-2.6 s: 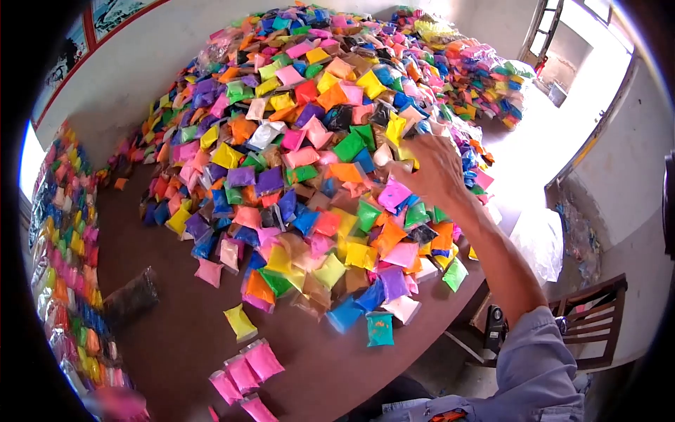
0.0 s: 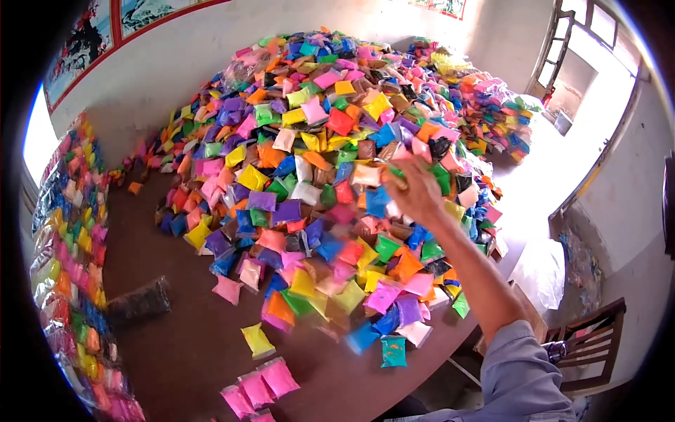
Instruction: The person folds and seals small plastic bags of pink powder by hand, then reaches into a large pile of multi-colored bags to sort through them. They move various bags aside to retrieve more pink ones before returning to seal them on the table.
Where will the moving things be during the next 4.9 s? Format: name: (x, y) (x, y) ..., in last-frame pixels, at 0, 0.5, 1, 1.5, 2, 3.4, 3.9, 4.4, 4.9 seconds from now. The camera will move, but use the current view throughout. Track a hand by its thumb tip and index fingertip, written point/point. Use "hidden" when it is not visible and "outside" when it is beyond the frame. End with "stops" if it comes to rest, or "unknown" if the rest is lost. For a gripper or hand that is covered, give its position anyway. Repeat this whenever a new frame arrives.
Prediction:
green powder bag: hidden hidden hidden (347, 299) (355, 326) (363, 327) stops

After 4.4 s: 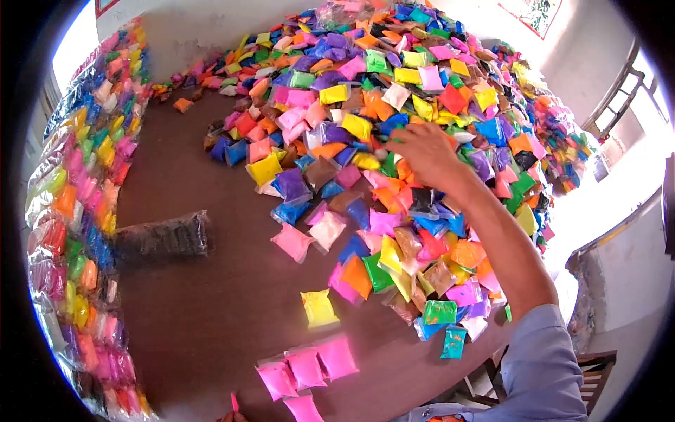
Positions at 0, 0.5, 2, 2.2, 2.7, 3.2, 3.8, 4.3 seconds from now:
purplish-pink powder bag: hidden (347, 177) (398, 336) (402, 362) (431, 350) (493, 307) (484, 314) (490, 294)
right hand: (412, 161)/(391, 151) (367, 184)/(358, 178) (404, 350)/(402, 332) (407, 372)/(403, 358) (447, 362)/(444, 345) (505, 322)/(503, 314) (498, 325)/(487, 324) (504, 315)/(494, 309)

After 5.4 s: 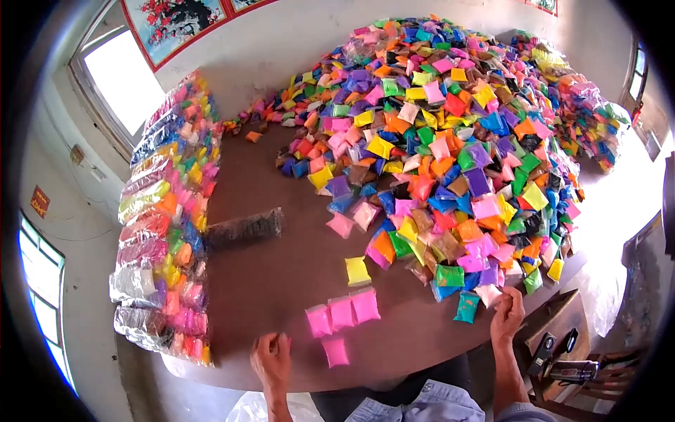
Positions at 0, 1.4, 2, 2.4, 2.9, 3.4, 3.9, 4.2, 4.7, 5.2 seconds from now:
bright pink powder bag: hidden hidden hidden hidden (388, 149) (383, 292) (414, 378) (404, 384) (405, 397) (407, 392)
yellow powder bag: (380, 147) (426, 143) (460, 213) stops
left hand: (282, 338)/(277, 338) (433, 145)/(427, 134) (450, 201)/(445, 173) (411, 164)/(403, 153) (379, 150)/(378, 158) (360, 288)/(373, 295) (399, 371)/(400, 376) (387, 379)/(393, 381) (401, 397)/(399, 389) (415, 399)/(412, 393)
right hand: (508, 296)/(505, 289) (504, 300)/(503, 297) (508, 298)/(503, 297) (509, 298)/(504, 296) (509, 297)/(504, 296) (504, 301)/(505, 293) (415, 379)/(413, 377) (405, 383)/(398, 379) (412, 383)/(403, 380) (420, 381)/(407, 388)

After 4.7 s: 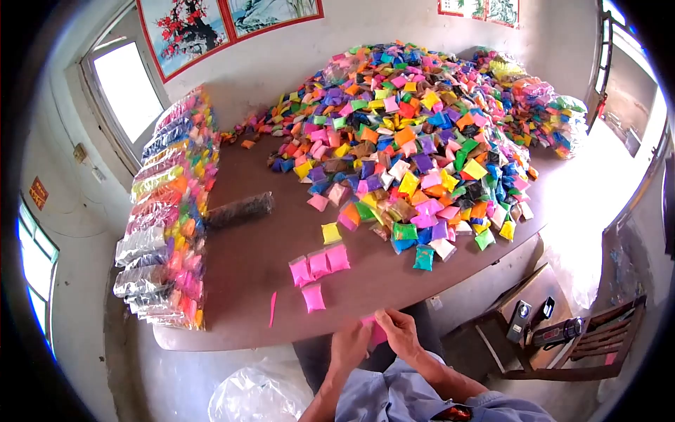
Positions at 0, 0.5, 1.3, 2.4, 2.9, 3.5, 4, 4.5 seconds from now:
bright pink powder bag: (374, 329) (377, 326) (374, 305) (371, 299) (372, 303) (373, 300) (366, 286) (369, 282)
left hand: (370, 326)/(369, 322) (383, 329)/(382, 330) (375, 308)/(375, 312) (362, 287)/(363, 291) (367, 285)/(368, 292) (364, 283)/(366, 292) (367, 288)/(367, 287) (372, 290)/(369, 287)
right hand: (378, 313)/(371, 314) (386, 314)/(377, 326) (385, 295)/(381, 304) (377, 285)/(379, 291) (377, 286)/(379, 289) (379, 286)/(382, 290) (375, 286)/(375, 286) (380, 282)/(381, 288)

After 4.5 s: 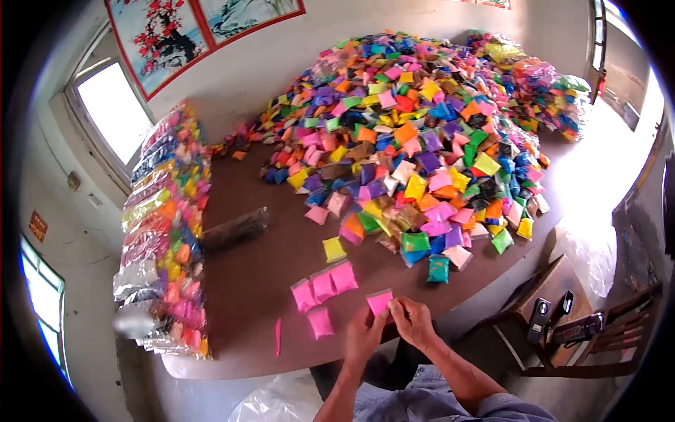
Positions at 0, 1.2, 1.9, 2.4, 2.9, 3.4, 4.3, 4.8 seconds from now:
bright pink powder bag: (380, 304) (386, 305) (384, 321) (387, 325) (385, 324) (384, 319) (383, 309) (384, 302)

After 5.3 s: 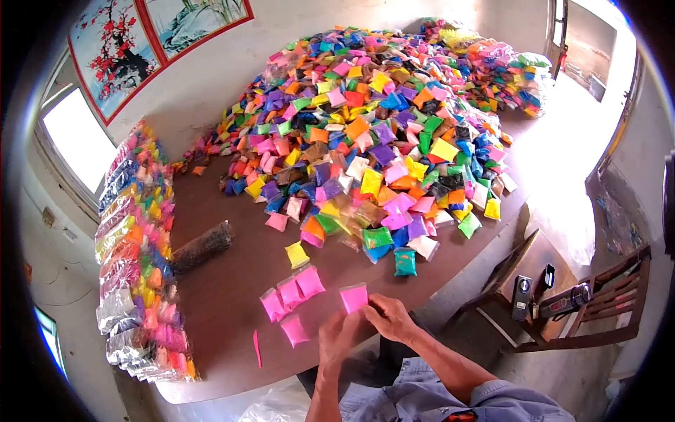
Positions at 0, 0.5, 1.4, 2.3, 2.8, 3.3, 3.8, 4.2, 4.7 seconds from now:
bright pink powder bag: (354, 299) (352, 303) (361, 322) (358, 317) (351, 305) (353, 302) (348, 302) (348, 313) (350, 318)
left hand: (352, 313)/(357, 315) (350, 315)/(351, 315) (350, 313)/(351, 312) (345, 311)/(346, 311) (351, 310)/(347, 311) (357, 312)/(351, 315) (352, 310)/(350, 314) (347, 304)/(348, 314) (338, 300)/(344, 304)
right hand: (361, 309)/(361, 304) (361, 308)/(362, 303) (360, 307)/(360, 305) (362, 299)/(364, 300) (362, 294)/(368, 301) (361, 290)/(364, 295) (359, 292)/(360, 293) (356, 297)/(361, 300) (354, 299)/(362, 301)

